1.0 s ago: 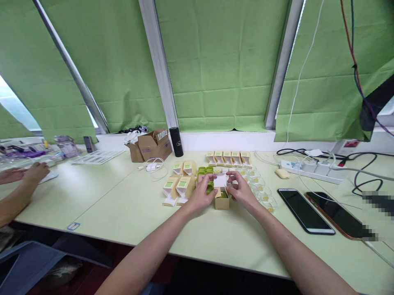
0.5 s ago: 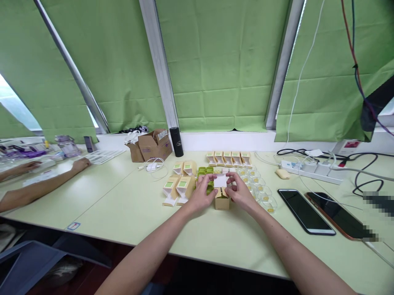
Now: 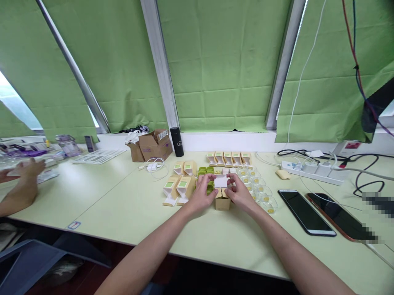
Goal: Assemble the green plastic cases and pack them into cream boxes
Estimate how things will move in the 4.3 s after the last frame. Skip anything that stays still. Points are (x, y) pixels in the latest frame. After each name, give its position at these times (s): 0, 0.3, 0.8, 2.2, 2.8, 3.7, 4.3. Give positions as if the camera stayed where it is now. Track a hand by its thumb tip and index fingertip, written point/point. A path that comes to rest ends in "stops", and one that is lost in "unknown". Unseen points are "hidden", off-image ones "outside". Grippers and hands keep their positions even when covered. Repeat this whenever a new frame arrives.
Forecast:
left hand: (217, 190)/(216, 180) (217, 190)/(213, 177) (217, 189)/(218, 184) (217, 194)/(216, 195) (216, 196)/(215, 199) (212, 187)/(216, 186) (210, 189)/(217, 189)
right hand: (225, 190)/(225, 178) (225, 191)/(224, 178) (226, 190)/(225, 179) (229, 197)/(230, 198) (230, 200)/(232, 201) (231, 196)/(226, 184) (227, 198)/(222, 180)

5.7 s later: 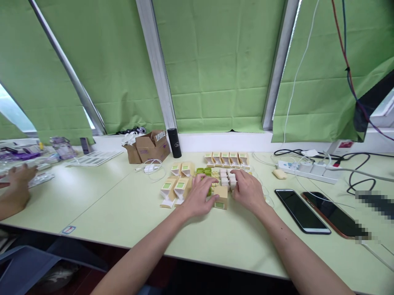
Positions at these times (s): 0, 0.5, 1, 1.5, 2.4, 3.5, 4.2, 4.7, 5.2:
cream cardboard box: (220, 197) (222, 197) (205, 157) (198, 159) hidden hidden (198, 156) stops
left hand: (217, 196)/(219, 184) (222, 201)/(227, 190) (203, 159)/(207, 153) (198, 159)/(200, 155) unknown
right hand: (240, 185)/(231, 175) (239, 186)/(230, 175) (238, 185)/(230, 174) (236, 185)/(229, 175) (230, 188)/(223, 179) (220, 198)/(216, 199) (221, 205)/(220, 209) (219, 204)/(221, 210) (220, 202)/(217, 203)

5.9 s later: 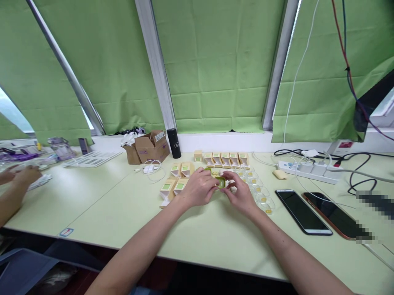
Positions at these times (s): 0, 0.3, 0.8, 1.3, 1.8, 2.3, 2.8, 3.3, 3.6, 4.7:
green plastic case: (220, 182) (221, 180) (221, 179) (221, 177) (223, 178) (223, 179) (220, 183) (209, 174) (213, 174) (214, 175)
small pale yellow insert: hidden hidden hidden hidden hidden hidden hidden (216, 188) (216, 187) (228, 177)
left hand: (217, 186)/(217, 187) (211, 177)/(217, 170) (215, 182)/(222, 173) (220, 179)/(217, 172) (217, 177)/(220, 178) (216, 181)/(219, 174) (217, 187)/(227, 180) (212, 180)/(208, 169) stops
right hand: (222, 188)/(222, 174) (224, 184)/(227, 171) (224, 182)/(226, 173) (222, 185)/(226, 172) (223, 185)/(225, 174) (223, 185)/(223, 174) (221, 185)/(221, 174) (220, 200)/(212, 198) (218, 201)/(213, 199) (229, 177)/(226, 176)

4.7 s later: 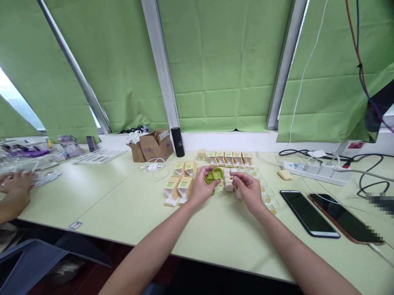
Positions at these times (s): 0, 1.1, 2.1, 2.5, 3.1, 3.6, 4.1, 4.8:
green plastic case: (217, 174) (221, 176) (223, 180) (223, 182) (224, 183) (224, 184) (224, 184) (223, 180)
small pale yellow insert: (231, 175) (231, 175) (227, 180) hidden hidden hidden hidden (223, 180)
left hand: (218, 180)/(214, 170) (221, 183)/(218, 173) (224, 188)/(224, 174) (224, 189)/(226, 176) (226, 189)/(227, 177) (226, 190)/(228, 178) (227, 191)/(228, 178) (224, 186)/(225, 174)
right hand: (232, 176)/(230, 175) (233, 176)/(234, 174) (231, 182)/(226, 180) (230, 183)/(225, 182) (229, 184)/(227, 185) (230, 184)/(227, 187) (229, 184)/(226, 187) (230, 187)/(226, 173)

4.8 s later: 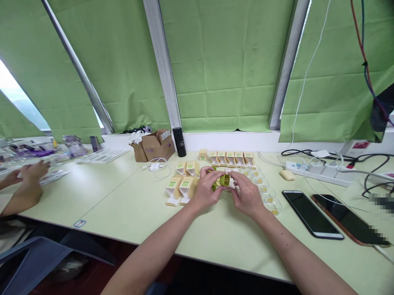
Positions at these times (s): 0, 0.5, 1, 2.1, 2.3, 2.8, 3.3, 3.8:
left hand: (226, 186)/(227, 173) (221, 179)/(223, 175) (224, 178)/(223, 180) (225, 178)/(221, 180) (224, 178)/(221, 179) (222, 176)/(219, 179) (214, 173)/(213, 172) (226, 185)/(227, 173)

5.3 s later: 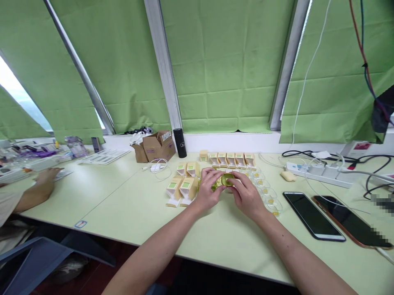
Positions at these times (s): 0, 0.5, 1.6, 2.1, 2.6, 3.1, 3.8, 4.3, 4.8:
green plastic case: (227, 179) (227, 179) (228, 178) (227, 179) (228, 178) (227, 182) (215, 175) stops
small white plastic block: hidden hidden hidden hidden hidden hidden hidden (240, 191) (231, 184)
left hand: (226, 185)/(227, 173) (226, 185)/(226, 173) (224, 181)/(225, 177) (222, 179)/(222, 178) (226, 185)/(225, 170) (231, 188)/(230, 175) (221, 182)/(212, 171) stops
right hand: (232, 186)/(224, 181) (233, 186)/(224, 181) (234, 179)/(232, 176) (229, 187)/(230, 174) (230, 185)/(231, 177) (230, 187)/(230, 178) (236, 191)/(235, 188) (246, 195)/(242, 191) (231, 186)/(234, 183)

